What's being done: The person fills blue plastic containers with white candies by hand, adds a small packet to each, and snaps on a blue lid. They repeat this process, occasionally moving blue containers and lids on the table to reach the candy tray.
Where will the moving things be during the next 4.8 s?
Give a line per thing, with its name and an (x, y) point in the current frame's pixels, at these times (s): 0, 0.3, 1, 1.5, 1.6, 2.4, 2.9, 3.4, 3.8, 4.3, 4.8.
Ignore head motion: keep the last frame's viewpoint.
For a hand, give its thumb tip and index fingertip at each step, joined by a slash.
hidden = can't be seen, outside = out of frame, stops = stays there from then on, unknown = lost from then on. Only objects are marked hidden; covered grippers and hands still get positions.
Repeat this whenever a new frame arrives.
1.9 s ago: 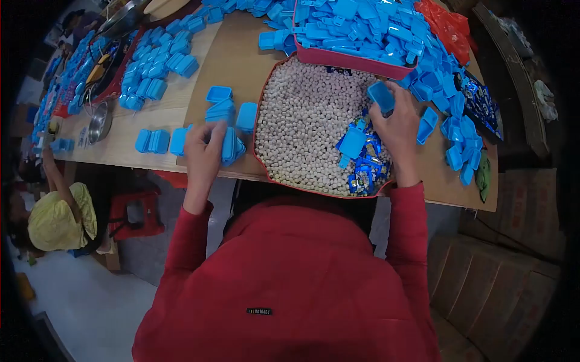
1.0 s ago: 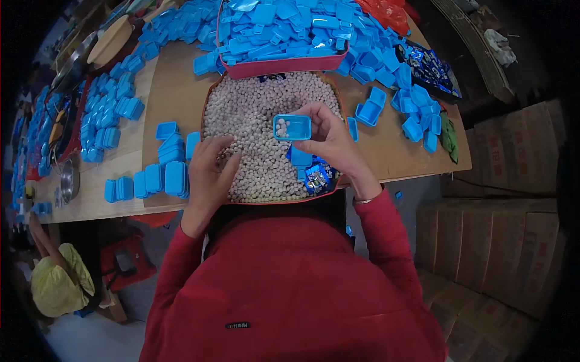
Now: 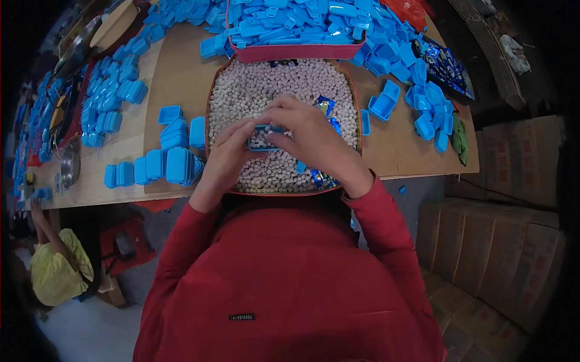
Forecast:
blue plastic container: (265, 138) (264, 137) (267, 138) (271, 142) (268, 142) (270, 145) (267, 142) (272, 144) (276, 138) (272, 134) (270, 130)
blue plastic container: hidden hidden (426, 119) (292, 142) (286, 142) (283, 142) (280, 139) (277, 143) (276, 135) (272, 131) (270, 127)
small blue foil packet: hidden hidden hidden hidden hidden hidden hidden (309, 113) (321, 105) (276, 116) (272, 120)
left hand: (247, 124)/(261, 119) (247, 124)/(263, 120) (266, 138)/(269, 127) (274, 160)/(277, 126) (272, 159)/(275, 126) (276, 164)/(277, 135) (275, 163)/(277, 132) (276, 162)/(277, 129) (276, 151)/(277, 124) (272, 148)/(267, 118) (269, 144)/(264, 115)
right hand: (275, 131)/(267, 121) (305, 111)/(302, 111) (417, 120)/(422, 114) (302, 157)/(294, 128) (296, 155)/(285, 129) (297, 157)/(288, 124) (293, 159)/(284, 125) (284, 161)/(280, 131) (324, 106)/(323, 96) (286, 94)/(287, 83) (289, 74)/(291, 72)

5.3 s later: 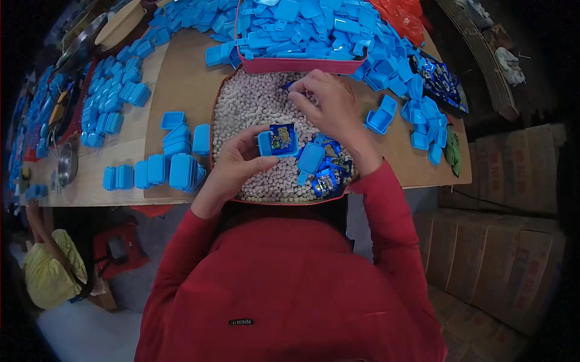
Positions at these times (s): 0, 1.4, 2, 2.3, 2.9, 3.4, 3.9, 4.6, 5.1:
blue plastic container: (277, 145) (277, 144) (260, 154) (257, 147) (275, 148) (277, 151) (277, 148) (272, 142) (274, 138)
blue plastic container: (277, 142) (277, 142) (260, 152) (257, 145) (275, 146) (277, 150) (277, 151) (273, 143) (275, 139)
blue lid with tabs: (311, 158) (311, 158) (298, 154) (303, 114) (280, 147) (279, 150) (279, 155) (274, 145) (276, 140)
small blue foil packet: (282, 138) (279, 143) (259, 152) (259, 144) hidden hidden hidden hidden hidden
left hand: (273, 160)/(272, 128) (268, 149)/(274, 127) (271, 152)/(265, 137) (267, 145)/(261, 129) (279, 165)/(274, 130) (273, 160)/(273, 130) (275, 168)/(275, 133) (264, 154)/(265, 127) (269, 150)/(268, 125)
right hand: (293, 101)/(296, 93) (288, 130)/(292, 124) (318, 156)/(312, 149) (314, 122)/(316, 111) (300, 160)/(294, 145) (288, 162)/(290, 133) (289, 154)/(285, 133) (281, 166)/(289, 126) (281, 152)/(284, 127)

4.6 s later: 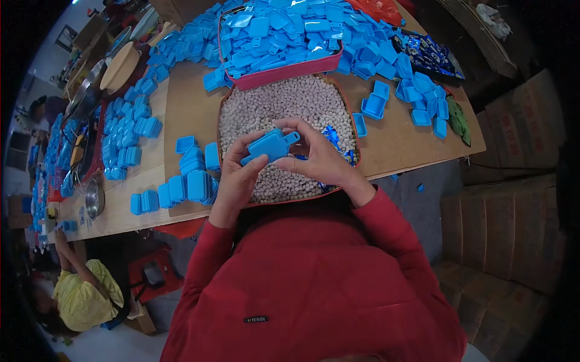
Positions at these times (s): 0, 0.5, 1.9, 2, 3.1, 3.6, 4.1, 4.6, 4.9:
blue plastic container: (267, 145) (268, 140) (270, 150) (270, 150) (271, 165) (272, 176) (270, 173) (278, 188) (277, 186)
blue plastic container: (268, 146) (269, 141) (271, 152) (271, 152) (272, 172) (274, 181) (270, 178) (279, 196) (277, 191)
blue lid with tabs: (269, 147) (270, 141) (273, 155) (273, 155) (274, 177) (275, 186) (271, 183) (281, 203) (278, 196)
left hand: (262, 157)/(260, 133) (266, 152)/(263, 131) (281, 160)/(270, 132) (282, 160)/(271, 133) (289, 172)/(266, 144) (290, 176)/(274, 171) (293, 182)/(269, 165) (298, 191)/(277, 195) (299, 193)/(283, 179)
right hand: (278, 164)/(279, 127) (275, 151)/(276, 130) (273, 167)/(281, 143) (273, 166)/(283, 140) (294, 163)/(292, 161) (291, 173)/(295, 170) (290, 171)/(294, 162) (299, 187)/(310, 189) (301, 180)/(301, 172)

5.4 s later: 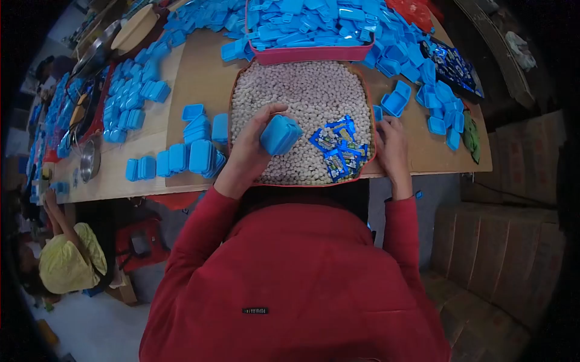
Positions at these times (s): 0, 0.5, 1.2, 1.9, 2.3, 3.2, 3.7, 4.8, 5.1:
blue plastic container: (280, 135) (167, 116) (176, 126) stops
blue plastic container: (284, 137) (169, 116) (179, 126) stops
blue lid with tabs: (288, 139) (173, 116) (177, 121) (183, 127) stops
blue plastic container: (378, 114) (340, 123) (315, 116) (317, 134) (309, 161) (296, 134) (295, 129) (299, 132) (295, 138)
blue plastic container: (402, 91) (402, 91) (402, 91) (402, 91) (402, 91) (402, 91) (402, 91) (321, 117) (303, 135)
blue plastic container: (394, 104) (394, 104) (394, 104) (394, 104) (394, 104) (387, 131) hidden (387, 124) (387, 124)
left hand: (265, 111)/(285, 106) (160, 102)/(164, 101) (219, 112)/(218, 100) (274, 134)/(278, 124) (298, 148)/(307, 129) (283, 124)/(295, 118) (291, 144)/(296, 115) (294, 147)/(298, 120) (299, 153)/(299, 125)
right hand: (374, 132)/(377, 124) (343, 131)/(341, 111) (313, 138)/(313, 105) (316, 159)/(317, 113) (312, 185)/(305, 139) (394, 128)/(390, 118) (346, 100)/(342, 97) (330, 130)/(325, 105) (312, 150)/(304, 130)

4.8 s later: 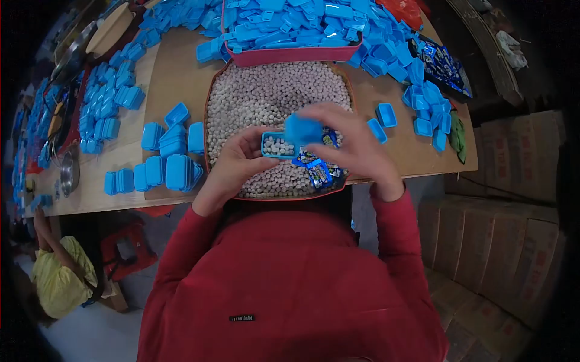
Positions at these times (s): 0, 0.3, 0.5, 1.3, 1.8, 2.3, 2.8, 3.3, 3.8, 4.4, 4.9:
blue plastic container: (280, 145) (276, 151) (275, 151) (269, 150) (270, 148) (256, 144) (259, 152) (258, 137) (265, 144) (268, 145) (264, 138)
blue plastic container: (304, 129) (284, 150) (283, 149) (269, 147) (270, 146) (256, 142) (259, 150) (259, 135) (267, 142) stops
small blue foil packet: hidden hidden hidden (324, 116) (272, 146) (257, 142) (260, 150) (260, 135) hidden hidden hidden
blue lid with tabs: hidden hidden hidden hidden hidden hidden (336, 33) (283, 96) (271, 140) (269, 153) (266, 150)
left hand: (275, 161)/(278, 131) (280, 166)/(280, 136) (280, 169)/(279, 136) (263, 145)/(269, 133) (270, 147)/(272, 130) (246, 142)/(254, 122) (267, 154)/(262, 137) (256, 142)/(256, 121) (269, 162)/(269, 126) (261, 154)/(267, 136) (260, 152)/(262, 136)
right hand: (313, 144)/(308, 117) (294, 166)/(285, 146) (292, 167)/(285, 147) (338, 124)/(337, 116) (290, 138)/(291, 135) (316, 139)/(319, 137) (329, 37)/(343, 32) (315, 105)/(314, 99) (290, 137)/(293, 133) (275, 152)/(271, 129) (276, 147)/(271, 127)

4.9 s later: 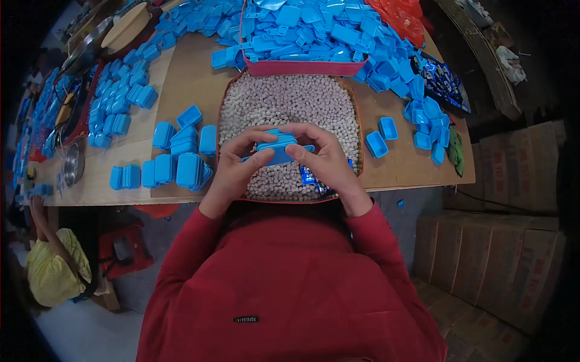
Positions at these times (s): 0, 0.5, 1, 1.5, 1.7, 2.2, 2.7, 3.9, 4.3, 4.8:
blue plastic container: (276, 142) (286, 143) (284, 145) (283, 143) (256, 144) (275, 174) (271, 187) hidden (147, 169) (147, 169)
blue plastic container: (276, 148) (286, 149) (285, 148) (283, 147) (260, 148) (276, 181) (274, 190) hidden (153, 169) (153, 169)
blue lid with tabs: (277, 153) (286, 155) (286, 152) (283, 152) (265, 152) (277, 187) (277, 192) hidden (159, 169) (159, 169)
blue plastic container: (388, 129) (388, 129) (388, 129) (388, 129) (388, 129) (388, 129) (388, 129) (392, 119) (333, 122) (317, 129)
left hand: (272, 154)/(275, 140) (291, 163)/(289, 124) (296, 156)/(292, 131) (289, 160)/(270, 118) (278, 154)/(265, 119) (292, 181)/(280, 146) (297, 188)/(290, 162) (146, 144)/(139, 132) (252, 151)/(249, 135) (266, 146)/(266, 126)
right hand: (287, 151)/(283, 132) (278, 158)/(294, 123) (283, 160)/(302, 138) (297, 154)/(313, 127) (283, 160)/(297, 130) (303, 178)/(308, 178) (305, 173)/(307, 167) (398, 122)/(398, 116) (336, 130)/(335, 113) (323, 142)/(321, 112)

